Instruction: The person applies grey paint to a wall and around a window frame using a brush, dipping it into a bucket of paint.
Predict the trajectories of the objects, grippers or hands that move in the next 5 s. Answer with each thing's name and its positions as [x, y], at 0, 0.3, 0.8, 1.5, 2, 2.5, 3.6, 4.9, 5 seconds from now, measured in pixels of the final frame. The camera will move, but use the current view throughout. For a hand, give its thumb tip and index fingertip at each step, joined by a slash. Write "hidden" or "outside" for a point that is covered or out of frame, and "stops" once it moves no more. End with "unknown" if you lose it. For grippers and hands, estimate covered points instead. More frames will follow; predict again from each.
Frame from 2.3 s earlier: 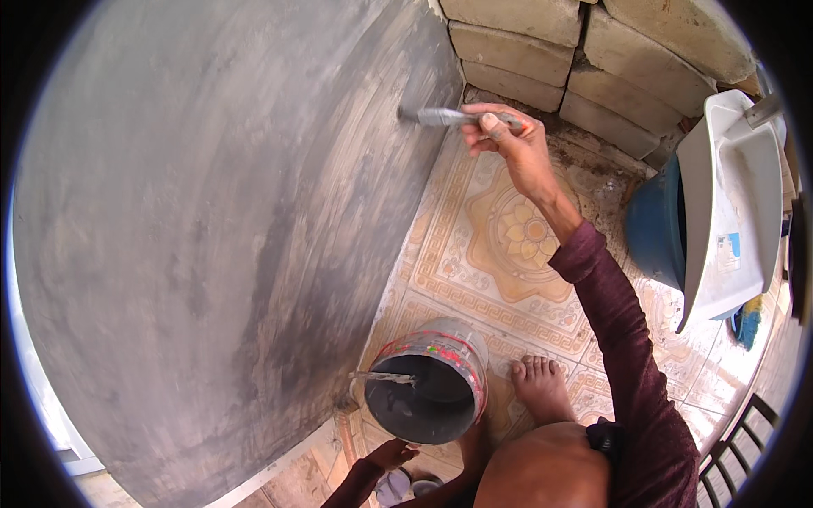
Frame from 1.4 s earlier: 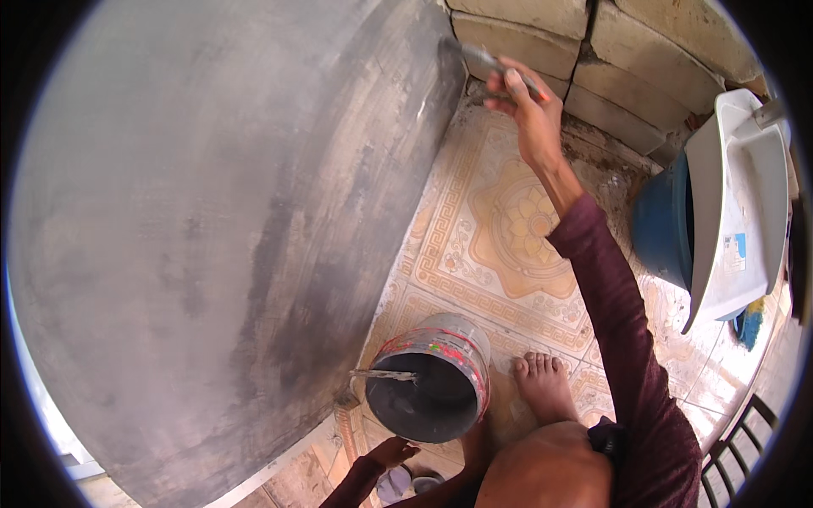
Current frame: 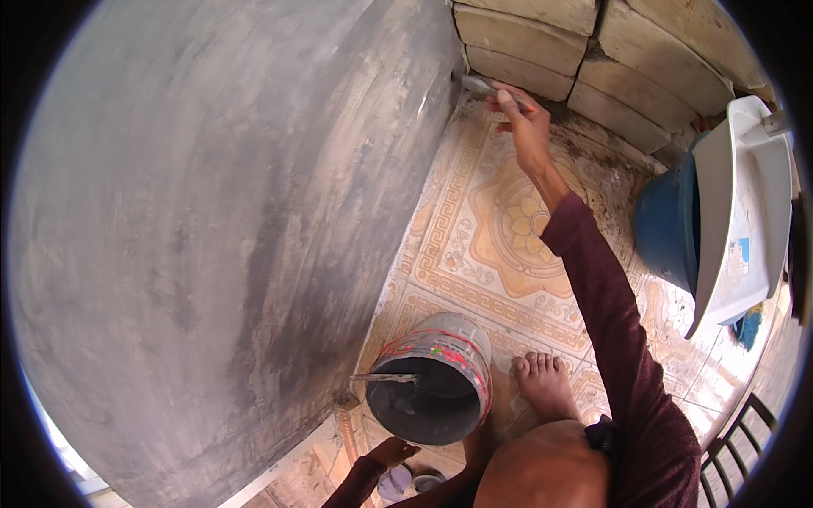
paintbrush with orange-tipped handle: [489, 91] [484, 89] [482, 99] [496, 96] [490, 133] [496, 105] [505, 105] [540, 285] [527, 300]
left hand: [417, 449]/[417, 442] [416, 449]/[417, 440] [417, 449]/[419, 440] [415, 448]/[417, 441] [419, 449]/[419, 437] [430, 447]/[430, 437] [433, 446]/[433, 435] [420, 425]/[425, 405] [420, 423]/[425, 403]
right hand: [504, 89]/[498, 81] [499, 101]/[490, 92] [503, 111]/[492, 98] [516, 103]/[502, 95] [522, 146]/[507, 138] [512, 130]/[506, 108] [519, 131]/[502, 110] [605, 247]/[576, 255] [590, 261]/[560, 276]

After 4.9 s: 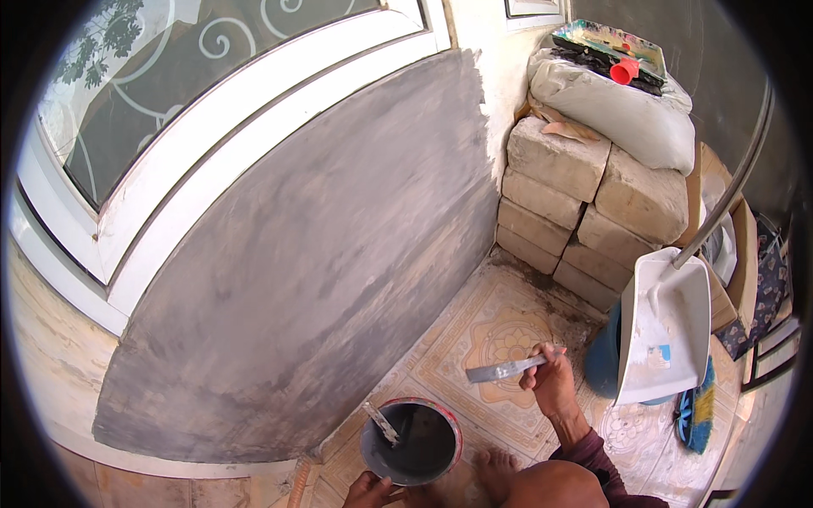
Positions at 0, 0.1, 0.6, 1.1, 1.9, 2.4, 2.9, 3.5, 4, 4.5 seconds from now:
paintbrush with orange-tipped handle: [511, 368] [502, 375] [486, 395] [466, 382] [476, 377] [482, 374] [542, 173] [507, 93] [528, 77] [539, 67]
bucket of grey paint: [412, 441] [414, 441] [423, 429] [451, 394] stops
left hand: [386, 481]/[392, 471] [387, 479]/[392, 469] [392, 463]/[398, 454] [430, 430]/[428, 430] [416, 472]/[414, 464] [331, 458]/[331, 434] outside/[377, 503] [359, 497]/[357, 473] [351, 489]/[350, 463] [350, 479]/[348, 456]
right hand: [553, 346]/[535, 353] [543, 352]/[524, 363] [529, 372]/[509, 380] [472, 381]/[472, 375] [459, 396]/[462, 392] [505, 360]/[499, 364] [581, 189]/[560, 181] [518, 98]/[515, 88] [535, 84]/[531, 78] [538, 71]/[538, 64]

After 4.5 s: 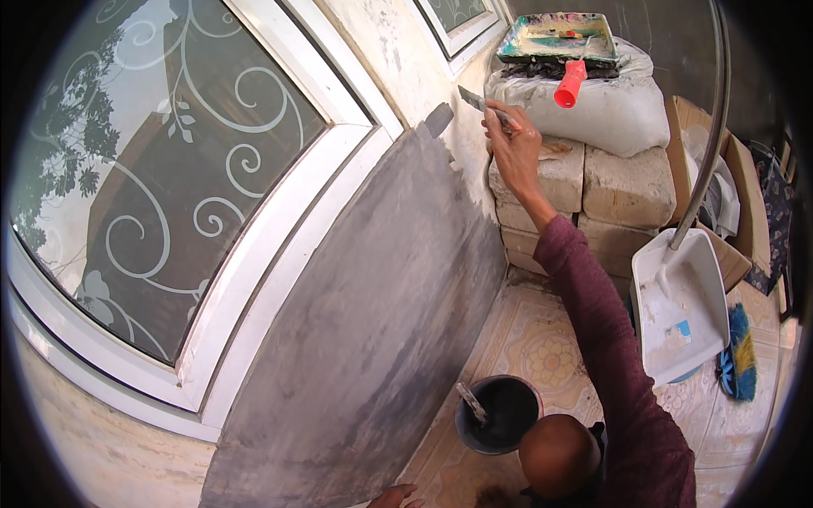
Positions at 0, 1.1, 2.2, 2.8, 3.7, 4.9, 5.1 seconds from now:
paintbrush with orange-tipped handle: [488, 109] [477, 145] [501, 185] [487, 148] [484, 125] [501, 126] [476, 203]
left hand: [418, 504]/[413, 487] [417, 503]/[411, 486] [411, 501]/[410, 484] [415, 501]/[412, 484] [406, 492]/[407, 482] [409, 495]/[410, 484] [403, 501]/[403, 484]
right hand: [488, 115]/[486, 106] [480, 148]/[477, 137] [516, 176]/[508, 175] [490, 155]/[483, 150] [508, 119]/[496, 119] [515, 130]/[506, 126] [490, 203]/[477, 197]

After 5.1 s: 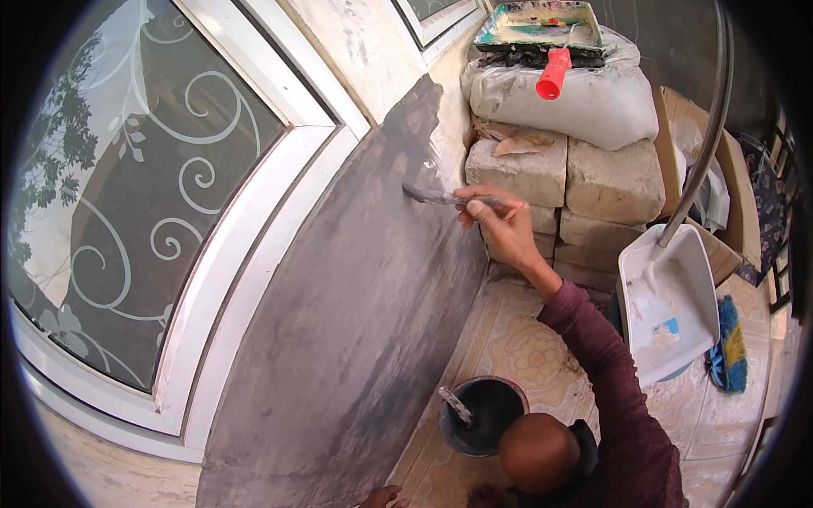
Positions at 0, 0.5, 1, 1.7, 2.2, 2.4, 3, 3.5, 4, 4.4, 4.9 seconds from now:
paintbrush with orange-tipped handle: [457, 199] [462, 208] [449, 201] [477, 112] [478, 98] [481, 84] [473, 79] [460, 103] [481, 105] [485, 114] [489, 122]
right hand: [472, 199]/[459, 193] [474, 206]/[463, 198] [461, 202]/[448, 195] [492, 109]/[482, 108] [495, 91]/[484, 92] [490, 82]/[485, 80] [471, 78]/[472, 74] [460, 102]/[457, 95] [483, 107]/[479, 103] [490, 120]/[485, 111] [484, 122]/[484, 106]

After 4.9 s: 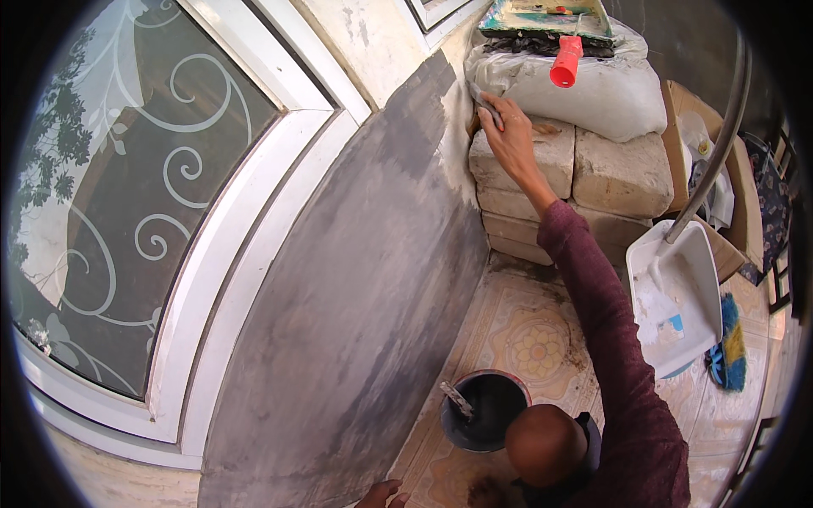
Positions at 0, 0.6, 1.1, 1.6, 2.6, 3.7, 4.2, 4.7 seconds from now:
paintbrush with orange-tipped handle: [488, 110] [480, 97] [489, 96] [481, 84] [474, 68] [469, 132] [467, 146] [465, 169]
right hand: [483, 110]/[483, 95] [479, 102]/[480, 88] [487, 95]/[487, 84] [483, 83]/[482, 77] [471, 71]/[472, 62] [469, 139]/[466, 129] [467, 153]/[463, 144] [467, 170]/[460, 162]

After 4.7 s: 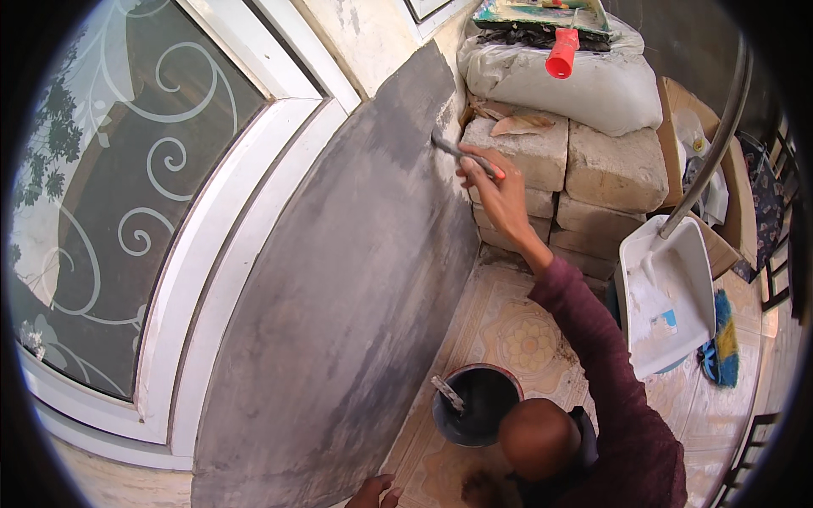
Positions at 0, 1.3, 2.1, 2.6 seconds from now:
paintbrush with orange-tipped handle: [467, 156] [513, 207] [506, 137] [563, 244]
small brown scrap: hidden hidden [474, 103] [528, 186]
left hand: [397, 493]/[388, 476] [421, 493]/[418, 472] [412, 494]/[411, 473] [414, 498]/[413, 476]
right hand: [469, 158]/[462, 149] [513, 191]/[514, 196] [475, 107]/[474, 100] [539, 197]/[533, 203]

